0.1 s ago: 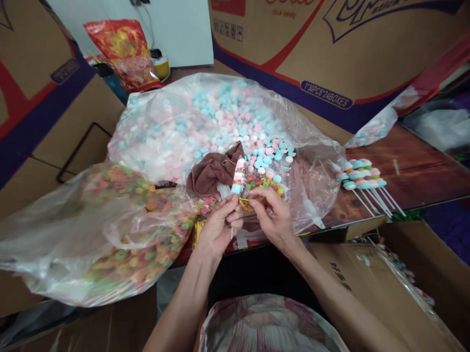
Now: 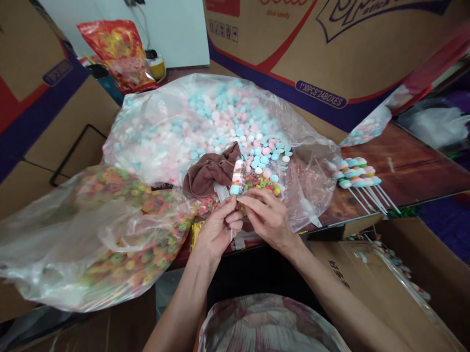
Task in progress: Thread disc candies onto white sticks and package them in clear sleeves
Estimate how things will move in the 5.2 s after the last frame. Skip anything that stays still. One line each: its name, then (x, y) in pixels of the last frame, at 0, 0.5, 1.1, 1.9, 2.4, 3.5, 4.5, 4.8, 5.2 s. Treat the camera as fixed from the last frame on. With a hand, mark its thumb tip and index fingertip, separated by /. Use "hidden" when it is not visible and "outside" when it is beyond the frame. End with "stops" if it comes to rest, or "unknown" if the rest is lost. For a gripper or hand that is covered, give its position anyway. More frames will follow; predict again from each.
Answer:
wrapped candy skewer: (237, 179) (241, 179) (278, 184) hidden hidden hidden hidden hidden hidden
gold twist tie: (239, 201) (244, 200) (295, 215) hidden hidden hidden hidden hidden hidden
large clear bag of pastel disc candies: (217, 135) (217, 135) (217, 135) (217, 135) (217, 130) (210, 122) (242, 118) (244, 115) (246, 112)
stack of printed clear sleeves: hidden hidden hidden hidden hidden (287, 158) (317, 179) (322, 182) (328, 187)
left hand: (239, 198)/(233, 201) (243, 192)/(246, 196) (300, 207)/(292, 201) (221, 193)/(221, 192) (247, 186)/(251, 184) (231, 141)/(225, 142) (269, 185)/(280, 175) unknown
right hand: (248, 205)/(238, 201) (252, 199)/(248, 205) (309, 218)/(296, 233) (299, 217)/(294, 219) (282, 204)/(277, 206) (272, 177)/(269, 168) (278, 198)/(278, 185) unknown

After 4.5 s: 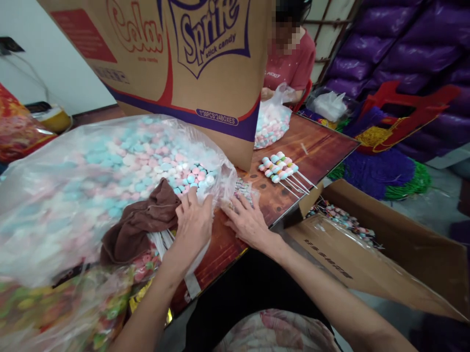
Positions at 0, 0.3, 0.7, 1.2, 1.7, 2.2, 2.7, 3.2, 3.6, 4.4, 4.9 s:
large clear bag of pastel disc candies: (117, 181) (117, 178) (117, 175) (137, 172) stops
stack of printed clear sleeves: (241, 196) (245, 198) (250, 202) (249, 206) (253, 206) stops
printed clear sleeve: hidden hidden hidden hidden (250, 216) (239, 208) (243, 205) (247, 203) (240, 200) (230, 200) (233, 207)
pastel candy skewer: (284, 173) (284, 173) (284, 173) (284, 173) (284, 173) (284, 173) (284, 173) (284, 173) (284, 173) (274, 201) (264, 222)

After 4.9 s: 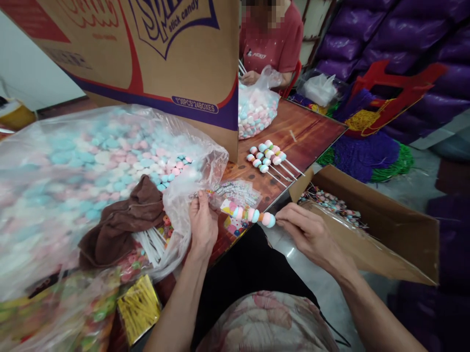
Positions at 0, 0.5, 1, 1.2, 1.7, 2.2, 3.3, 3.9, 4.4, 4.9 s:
printed clear sleeve: (217, 202) (221, 203) (222, 204) (225, 204) (229, 211) (223, 197) (186, 232) (77, 325) (96, 301) (149, 250)
pastel candy skewer: (250, 215) (248, 213) (239, 214) (238, 219) (237, 219) (226, 202) (188, 233) (77, 328) (94, 305) (150, 252)
pack of gold twist ties: (140, 308) (140, 308) (140, 308) (140, 308) (140, 308) (140, 308) (140, 308) (138, 319) (140, 306) (164, 286)
left hand: (204, 188)/(208, 197) (211, 193)/(218, 202) (216, 194)/(225, 198) (218, 196)/(232, 202) (225, 193)/(235, 202) (238, 201)/(240, 206) (202, 266)/(215, 254) (92, 345)/(100, 350) (97, 331)/(119, 333) (149, 275)/(160, 283)
right hand: (280, 220)/(274, 225) (270, 221)/(268, 230) (258, 227)/(258, 235) (250, 235)/(254, 242) (244, 229)/(249, 237) (243, 237)/(244, 251) (205, 263)/(227, 279) (146, 295)/(137, 291) (167, 276)/(164, 285) (187, 265)/(182, 270)

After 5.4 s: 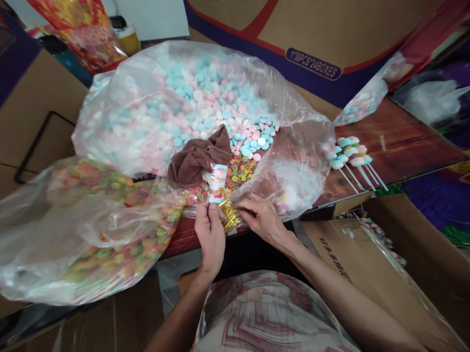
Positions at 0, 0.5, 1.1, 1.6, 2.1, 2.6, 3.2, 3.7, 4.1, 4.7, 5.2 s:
printed clear sleeve: (218, 183) (214, 183) (213, 184) (214, 183) (216, 183) (226, 183) (215, 183) (249, 164) (254, 161) (272, 165) (278, 169)
pastel candy skewer: (218, 185) (214, 185) (213, 186) (214, 185) (216, 185) (225, 185) (215, 184) (249, 166) (254, 163) (272, 167) (277, 171)
pack of gold twist ties: (230, 215) (229, 216) (228, 217) (229, 215) (229, 216) (212, 218) stops
gold twist tie: hidden hidden hidden hidden hidden hidden hidden (266, 181) (277, 178) (269, 189) (272, 195)
left hand: (215, 202)/(218, 212) (212, 203)/(216, 215) (212, 203)/(215, 215) (212, 203)/(215, 214) (214, 202)/(216, 212) (219, 204)/(221, 206) (212, 202)/(214, 213) (251, 181)/(242, 181) (252, 180)/(244, 183) (266, 182)/(260, 194) (274, 191)/(259, 199)
right hand: (239, 211)/(231, 210) (237, 210)/(234, 209) (239, 209)/(240, 214) (239, 212)/(231, 212) (240, 210)/(236, 217) (253, 201)/(253, 206) (280, 191)/(272, 192) (281, 189)/(274, 190) (289, 186)/(283, 190) (273, 191)/(270, 196) (275, 194)/(277, 197)

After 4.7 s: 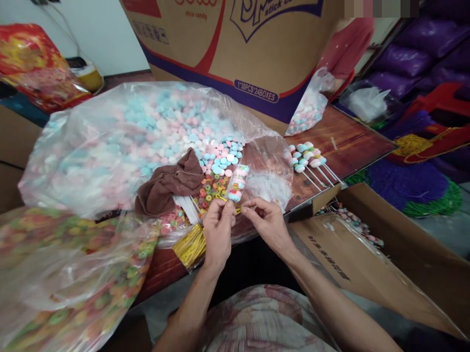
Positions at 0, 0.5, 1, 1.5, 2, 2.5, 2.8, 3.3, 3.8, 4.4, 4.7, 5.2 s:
large clear bag of pastel disc candies: (158, 147) (158, 147) (158, 147) (158, 147) (158, 147) (158, 147) (158, 147) (158, 147) (158, 147) (158, 147) (180, 139) (176, 140)
printed clear sleeve: (237, 183) (241, 187) (250, 191) (241, 186) (266, 234) (284, 197) (357, 186) hidden hidden hidden hidden hidden
pastel candy skewer: (237, 185) (241, 189) (250, 193) (241, 188) (266, 232) (284, 198) (357, 187) hidden hidden hidden hidden hidden
pack of gold twist ties: (190, 246) (190, 246) (190, 246) (190, 246) (190, 246) (190, 246) (190, 246) (197, 243) (207, 236) (194, 243) stops
gold twist tie: (239, 205) (240, 213) (242, 213) (238, 208) (268, 194) (303, 225) (353, 211) hidden hidden hidden hidden hidden
pastel candy skewer: (295, 161) (295, 161) (295, 161) (295, 161) (295, 161) (295, 161) (295, 161) (295, 161) (295, 161) (270, 172) (278, 169) (278, 169)
left hand: (234, 200)/(231, 212) (239, 209)/(229, 218) (244, 212)/(243, 212) (240, 206)/(235, 212) (245, 192)/(264, 202) (307, 214)/(311, 226) (289, 224)/(290, 218) (197, 240)/(191, 232) (196, 218)/(196, 218) (241, 198)/(242, 198) (266, 214)/(271, 203) (225, 195)/(229, 189)
right hand: (243, 207)/(242, 211) (241, 211)/(246, 213) (242, 210)/(244, 210) (248, 212)/(235, 213) (275, 203)/(273, 210) (310, 234)/(298, 241) (348, 219)/(339, 226) (247, 228)/(243, 229) (266, 198)/(265, 209) (286, 186)/(285, 187) (273, 197)/(268, 195) (271, 202)/(271, 202)

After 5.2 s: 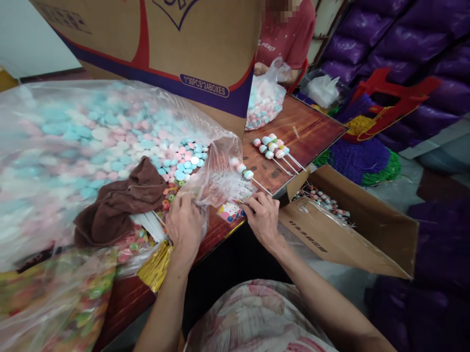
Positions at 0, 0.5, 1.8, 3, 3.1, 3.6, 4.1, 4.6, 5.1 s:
large clear bag of pastel disc candies: (114, 154) (92, 161) stops
pastel candy skewer: (242, 168) (242, 168) (242, 168) (239, 203) (235, 206) (235, 217) (235, 218) stops
printed clear sleeve: (234, 210) (240, 205) (210, 216) (196, 206) (195, 206) (197, 208) (200, 210) stops
left hand: (192, 204)/(197, 196) (231, 199)/(235, 194) (201, 206)/(198, 204) (173, 196)/(182, 191) (173, 196)/(182, 190) (171, 197)/(179, 190) (174, 194)/(183, 192) (171, 197)/(181, 193) (171, 198)/(180, 198)
right hand: (242, 203)/(243, 202) (260, 194)/(253, 193) (232, 208)/(241, 222) (273, 213)/(269, 217) (271, 220)/(265, 223) (273, 228)/(265, 229) (272, 225)/(265, 225) (274, 229)/(265, 231) (267, 226)/(263, 229)

